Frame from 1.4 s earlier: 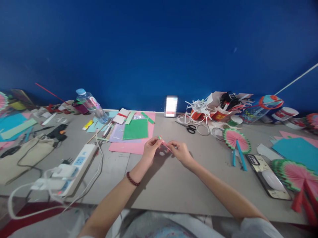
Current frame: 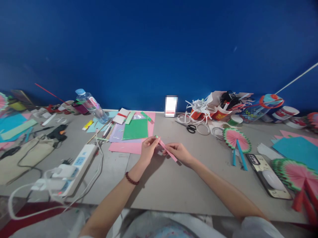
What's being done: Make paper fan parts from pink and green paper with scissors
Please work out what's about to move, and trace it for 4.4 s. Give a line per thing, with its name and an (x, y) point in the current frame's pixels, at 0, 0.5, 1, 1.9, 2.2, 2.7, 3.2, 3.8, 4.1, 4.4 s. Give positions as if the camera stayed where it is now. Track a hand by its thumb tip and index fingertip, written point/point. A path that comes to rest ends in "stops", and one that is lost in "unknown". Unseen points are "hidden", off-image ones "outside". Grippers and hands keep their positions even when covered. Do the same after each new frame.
pleated pink paper with green edges: (166, 149) (165, 145) (165, 149) (162, 146) (163, 146) (170, 140) (169, 137) (165, 139) (168, 145) (169, 146)
left hand: (160, 138)/(160, 141) (164, 141)/(161, 140) (160, 138)/(157, 141) (156, 136)/(155, 140) (156, 136)/(154, 141) (163, 131)/(159, 134) (161, 131)/(160, 132) (166, 136)/(166, 134) (173, 141)/(172, 139) (171, 138)/(171, 139)
right hand: (165, 146)/(162, 150) (166, 146)/(165, 153) (165, 148)/(162, 152) (166, 151)/(163, 153) (166, 149)/(166, 153) (176, 145)/(174, 146) (177, 140)/(175, 143) (170, 144)/(168, 144) (169, 146)/(167, 147) (171, 143)/(170, 152)

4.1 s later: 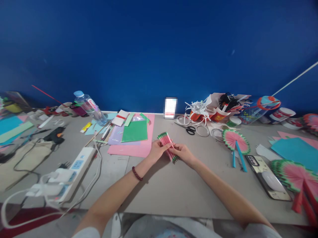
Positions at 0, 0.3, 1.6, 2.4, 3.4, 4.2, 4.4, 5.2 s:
pleated pink paper with green edges: (168, 147) (169, 149) (168, 147) (168, 148) (170, 150) (171, 148) (173, 147) (176, 154)
left hand: (173, 143)/(172, 142) (170, 141)/(171, 142) (169, 140)/(168, 142) (171, 142)/(169, 141) (171, 142)/(172, 142) (168, 139)/(167, 136) (166, 138)/(166, 136) (185, 155)/(188, 146)
right hand: (169, 149)/(166, 150) (171, 146)/(170, 154) (172, 144)/(170, 145) (171, 146)/(169, 145) (170, 147)/(169, 143) (172, 144)/(171, 142) (174, 142)/(173, 138) (188, 132)/(184, 133)

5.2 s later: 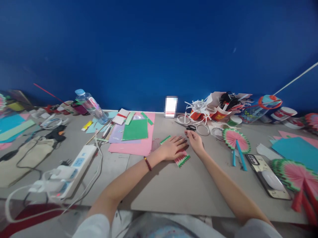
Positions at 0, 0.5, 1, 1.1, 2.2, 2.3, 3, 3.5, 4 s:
pleated pink paper with green edges: (176, 152) (176, 152) (172, 151) (172, 153) (176, 143) (176, 143) (172, 146) (169, 152) (168, 143)
left hand: (185, 154)/(188, 145) (185, 159)/(188, 145) (174, 164)/(183, 155) (176, 164)/(183, 157) (179, 144)/(176, 145) (179, 144)/(176, 145) (181, 144)/(177, 145) (178, 140)/(176, 146) (178, 133)/(178, 139)
right hand: (188, 131)/(184, 132) (188, 131)/(184, 133) (188, 131)/(184, 133) (188, 131)/(184, 134) (176, 145)/(176, 140) (176, 144)/(176, 142) (180, 140)/(178, 140) (180, 137)/(180, 140) (178, 130)/(176, 131)

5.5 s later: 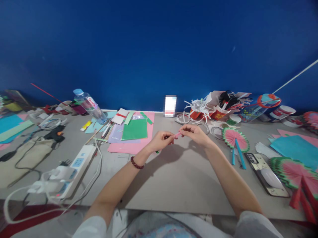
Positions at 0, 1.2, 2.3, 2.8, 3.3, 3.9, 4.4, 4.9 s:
left hand: (177, 136)/(177, 141) (177, 141)/(175, 147) (177, 144)/(172, 151) (175, 145)/(173, 151) (174, 145)/(172, 150) (172, 144)/(169, 151) (172, 142)/(173, 139) (170, 140)/(169, 141)
right hand: (180, 132)/(179, 133) (180, 138)/(182, 139) (178, 139)/(179, 142) (176, 142)/(176, 145) (177, 140)/(176, 144) (175, 141)/(175, 144) (178, 138)/(176, 144) (177, 138)/(175, 144)

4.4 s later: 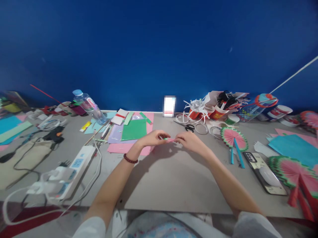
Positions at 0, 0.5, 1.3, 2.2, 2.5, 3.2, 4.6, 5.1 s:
left hand: (171, 142)/(172, 139) (169, 139)/(168, 140) (170, 129)/(170, 133) (172, 133)/(170, 133) (171, 133)/(170, 132) (174, 137)/(173, 133) (169, 131)/(168, 130) (170, 132)/(168, 130)
right hand: (177, 138)/(175, 144) (176, 138)/(174, 144) (174, 135)/(175, 141) (173, 135)/(171, 132) (174, 134)/(172, 132) (173, 134)/(170, 135) (172, 145)/(165, 132) (171, 135)/(169, 131)

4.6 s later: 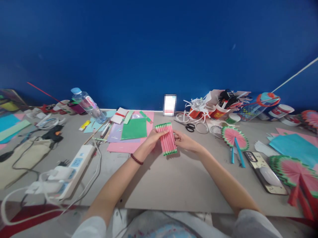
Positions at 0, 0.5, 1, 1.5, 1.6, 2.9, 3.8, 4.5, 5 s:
pleated pink paper with green edges: (167, 139) (172, 136) (174, 135) (175, 133) (175, 133) (178, 138) (178, 140) stops
left hand: (169, 131)/(168, 130) (170, 131)/(169, 129) (169, 132)/(168, 127) (173, 139)/(173, 131) (174, 141)/(173, 131) (166, 133)/(167, 134) (166, 137)/(166, 139) (167, 138)/(168, 139) (168, 136)/(169, 139)
right hand: (173, 144)/(165, 131) (172, 135)/(170, 130) (173, 133)/(173, 129) (176, 131)/(174, 126) (175, 132)/(174, 126) (177, 136)/(171, 132) stops

